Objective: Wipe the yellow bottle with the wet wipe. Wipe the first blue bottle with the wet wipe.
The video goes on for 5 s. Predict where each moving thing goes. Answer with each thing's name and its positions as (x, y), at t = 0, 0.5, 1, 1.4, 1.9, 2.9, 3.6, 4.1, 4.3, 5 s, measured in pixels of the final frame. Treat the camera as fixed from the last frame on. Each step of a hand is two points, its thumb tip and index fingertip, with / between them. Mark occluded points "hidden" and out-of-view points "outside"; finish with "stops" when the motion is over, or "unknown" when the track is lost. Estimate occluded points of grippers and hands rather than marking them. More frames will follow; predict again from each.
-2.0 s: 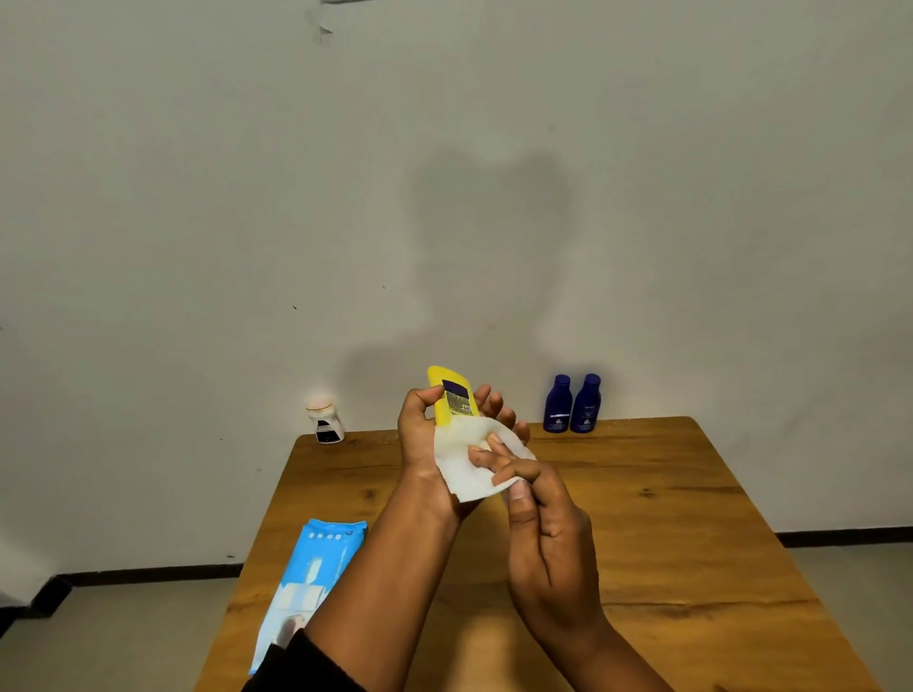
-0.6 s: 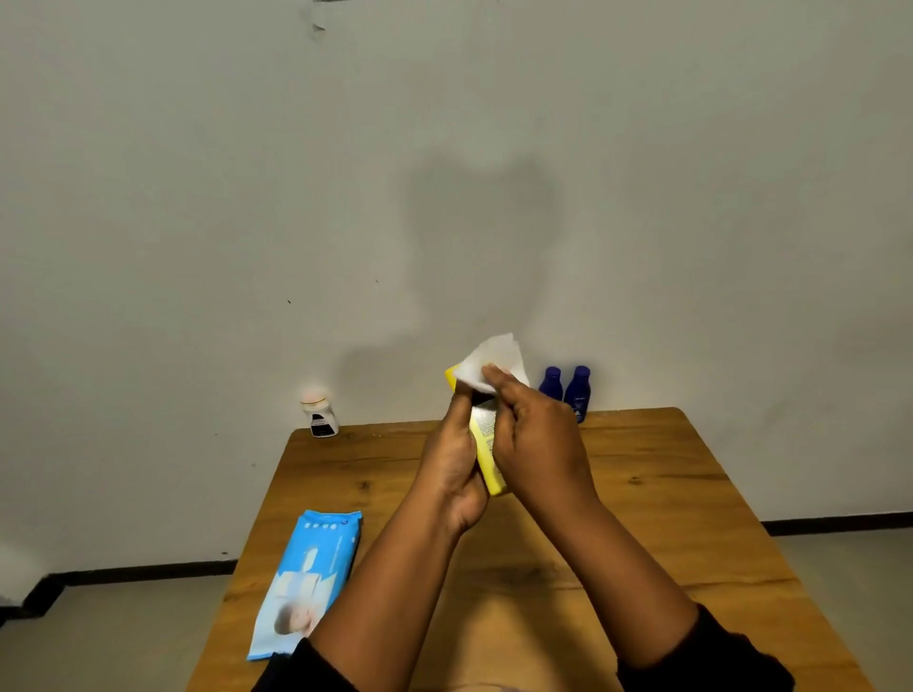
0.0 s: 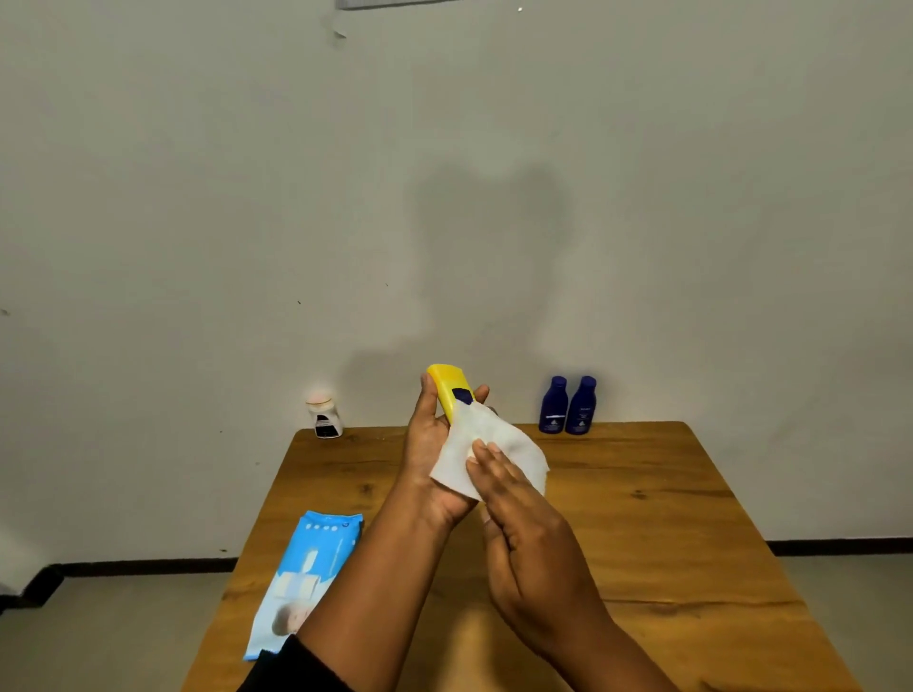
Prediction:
yellow lotion bottle: (459, 405) (475, 421) (433, 395) (364, 420) (339, 407) (350, 410) stops
white wet wipe: (486, 449) (497, 414) (470, 463) (414, 478) (352, 442) (362, 441) (361, 440) (362, 444) (372, 452) (470, 453)
left hand: (436, 369)/(491, 396) (466, 387)/(480, 394) (417, 369)/(419, 367) (357, 406)/(357, 390) (323, 407)/(323, 387) (340, 415)/(332, 389) (343, 412)/(330, 389) (350, 414)/(336, 393) (356, 422)/(356, 425) (465, 435)/(466, 424)
right hand: (487, 509)/(468, 448) (514, 441)/(510, 411) (477, 491)/(460, 466) (390, 426)/(404, 420) (340, 405)/(344, 397) (359, 404)/(361, 402) (357, 404)/(361, 401) (353, 407)/(364, 401) (362, 413)/(373, 406) (465, 422)/(475, 427)

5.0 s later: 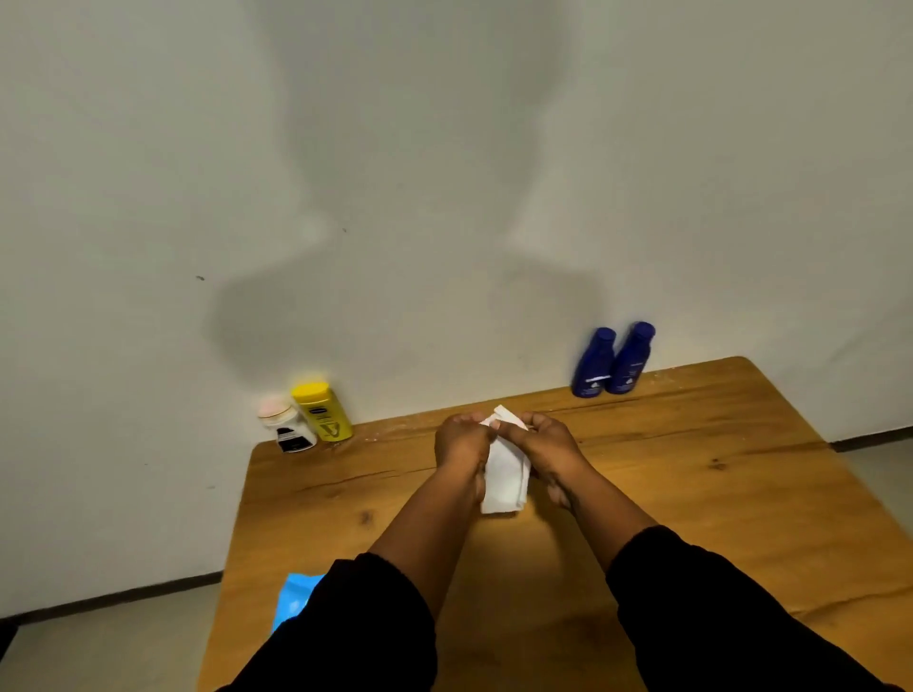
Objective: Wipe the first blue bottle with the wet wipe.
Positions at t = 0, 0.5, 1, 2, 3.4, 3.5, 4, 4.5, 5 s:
white wet wipe: (505, 462) (613, 386) (605, 378) (635, 451) (712, 425) (728, 444) (701, 452) (698, 486) (843, 577)
blue lotion bottle: (593, 364) (593, 364) (584, 361) (558, 506) (698, 526) (688, 522) (677, 524) (639, 498) (604, 473)
left hand: (492, 436)/(490, 420) (596, 360)/(579, 345) (592, 353)/(577, 344) (571, 487)/(550, 447) (738, 449)/(719, 443) (721, 450)/(692, 447) (697, 447)/(735, 448) unknown
right hand: (491, 421)/(502, 420) (616, 367)/(616, 362) (610, 361)/(606, 348) (654, 446)/(640, 460) (754, 463)/(725, 405) (776, 478)/(741, 420) (756, 482)/(720, 405) (756, 513)/(699, 426) outside/(878, 501)

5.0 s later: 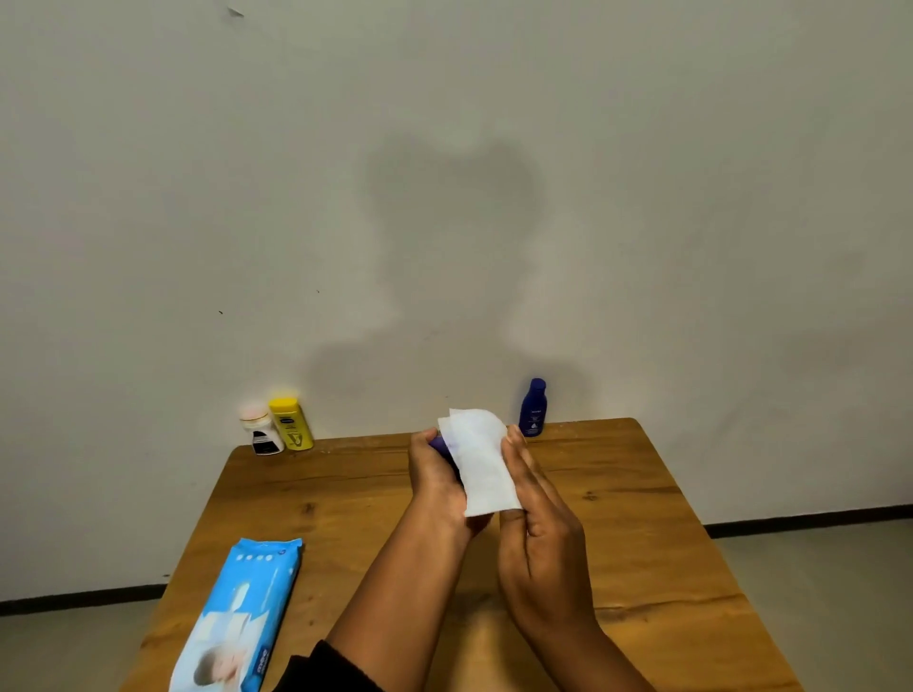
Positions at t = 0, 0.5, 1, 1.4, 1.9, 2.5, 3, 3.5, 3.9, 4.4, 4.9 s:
white wet wipe: (481, 459) (479, 445) (486, 447) (485, 430) (472, 387) (551, 420) (515, 405) (534, 401) (521, 391) (509, 405) (538, 395)
blue lotion bottle: (447, 451) (464, 434) (483, 417) (484, 410) (479, 450) (505, 439) (499, 443) (507, 463) (507, 455) (500, 444) (498, 445)
right hand: (508, 491)/(508, 431) (488, 489)/(476, 425) (505, 474)/(497, 421) (496, 473)/(482, 416) (488, 427)/(479, 375) (559, 410)/(540, 403) (534, 424)/(526, 375) (529, 389)/(515, 381) (533, 416)/(529, 382) (497, 433)/(460, 401) (547, 395)/(530, 387)

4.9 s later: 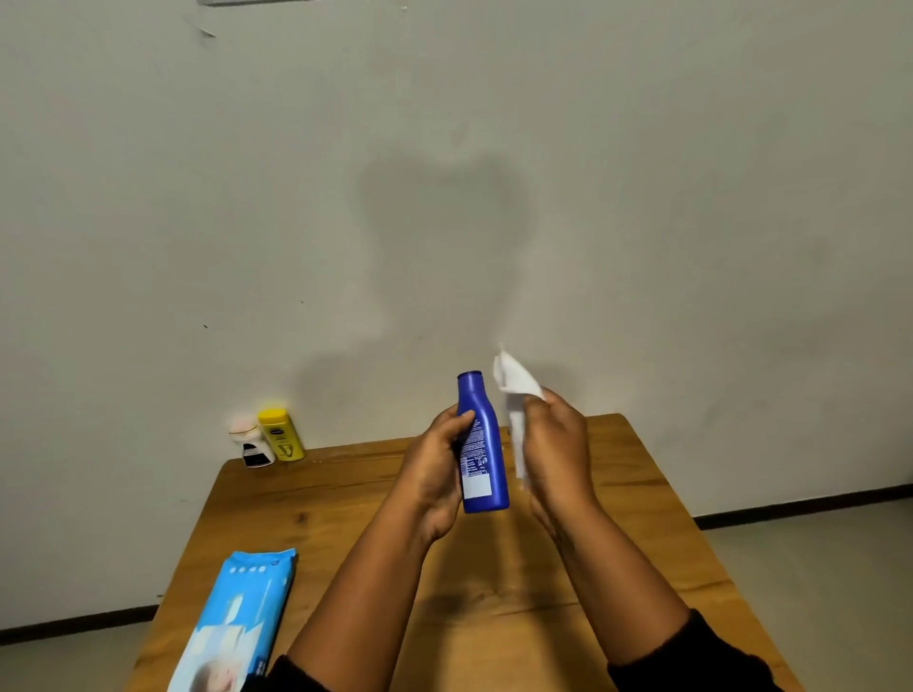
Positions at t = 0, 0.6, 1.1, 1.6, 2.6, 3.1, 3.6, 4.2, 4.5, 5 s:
white wet wipe: (516, 392) (453, 449) (471, 447) (467, 443) (452, 380) (483, 483) (498, 559) (505, 486) (506, 456) (491, 454)
blue lotion bottle: (481, 444) (437, 407) (446, 420) (438, 426) (463, 446) (420, 428) (424, 451) (467, 425) (478, 407) (477, 405)
left hand: (477, 418)/(490, 411) (460, 388)/(470, 398) (448, 385)/(468, 404) (434, 389)/(449, 395) (460, 407)/(489, 400) (433, 395)/(418, 402) (427, 414)/(423, 426) (461, 419)/(463, 410) (468, 407)/(468, 394) (467, 411)/(463, 401)
right hand: (525, 392)/(508, 385) (464, 487)/(464, 433) (476, 479)/(485, 428) (480, 469)/(479, 425) (467, 411)/(460, 364) (493, 464)/(485, 458) (511, 503)/(517, 465) (475, 437)/(476, 439) (483, 419)/(493, 411) (482, 408)/(492, 408)

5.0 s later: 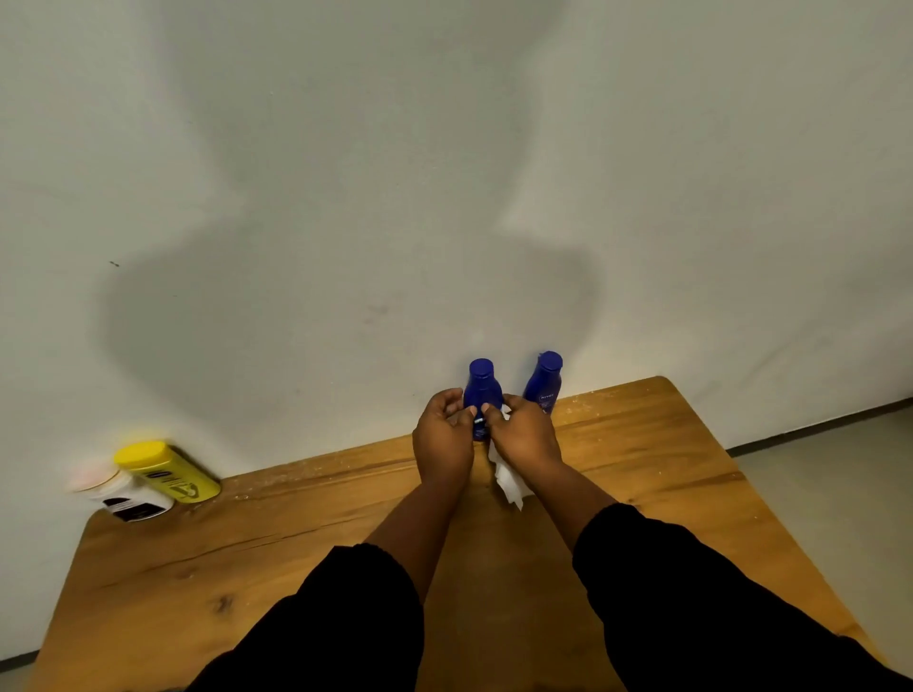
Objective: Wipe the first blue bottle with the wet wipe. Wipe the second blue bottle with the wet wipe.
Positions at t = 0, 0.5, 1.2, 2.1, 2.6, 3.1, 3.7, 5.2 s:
white wet wipe: (508, 471) (505, 469) (510, 472) (588, 459) (614, 543) outside outside outside
blue lotion bottle: (542, 385) (542, 385) (542, 385) (552, 405) (571, 483) (541, 680) outside outside
left hand: (466, 408)/(458, 391) (470, 409)/(462, 397) (472, 417)/(459, 416) (555, 410)/(538, 396) (586, 465)/(558, 465) (516, 654)/(539, 636) outside outside
right hand: (489, 403)/(500, 396) (501, 414)/(502, 399) (509, 427)/(514, 407) (567, 404)/(573, 387) (604, 467)/(594, 452) (663, 663)/(661, 597) outside outside

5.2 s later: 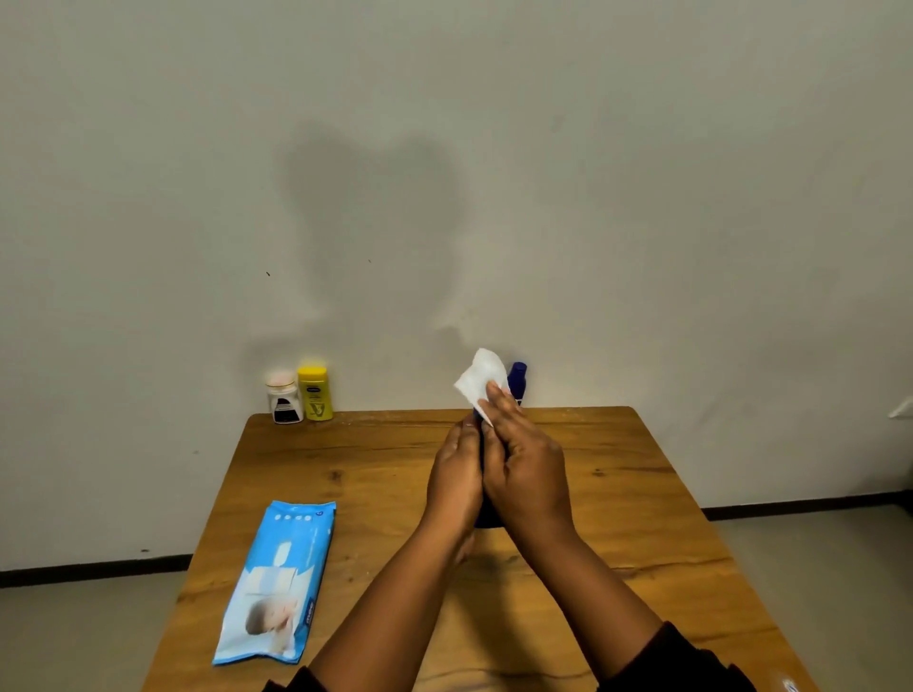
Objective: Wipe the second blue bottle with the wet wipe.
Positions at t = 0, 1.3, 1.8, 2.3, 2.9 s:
white wet wipe: (484, 382) (535, 416) (500, 402) (460, 387) (464, 400)
blue lotion bottle: (484, 464) (488, 494) (473, 471) (469, 472) (455, 453)
left hand: (476, 414)/(499, 408) (494, 426)/(517, 471) (485, 427)/(491, 445) (495, 447)/(482, 447) (458, 419)/(477, 426)
right hand: (487, 427)/(480, 393) (551, 388)/(544, 385) (518, 383)/(502, 384) (486, 396)/(472, 385) (472, 439)/(474, 403)

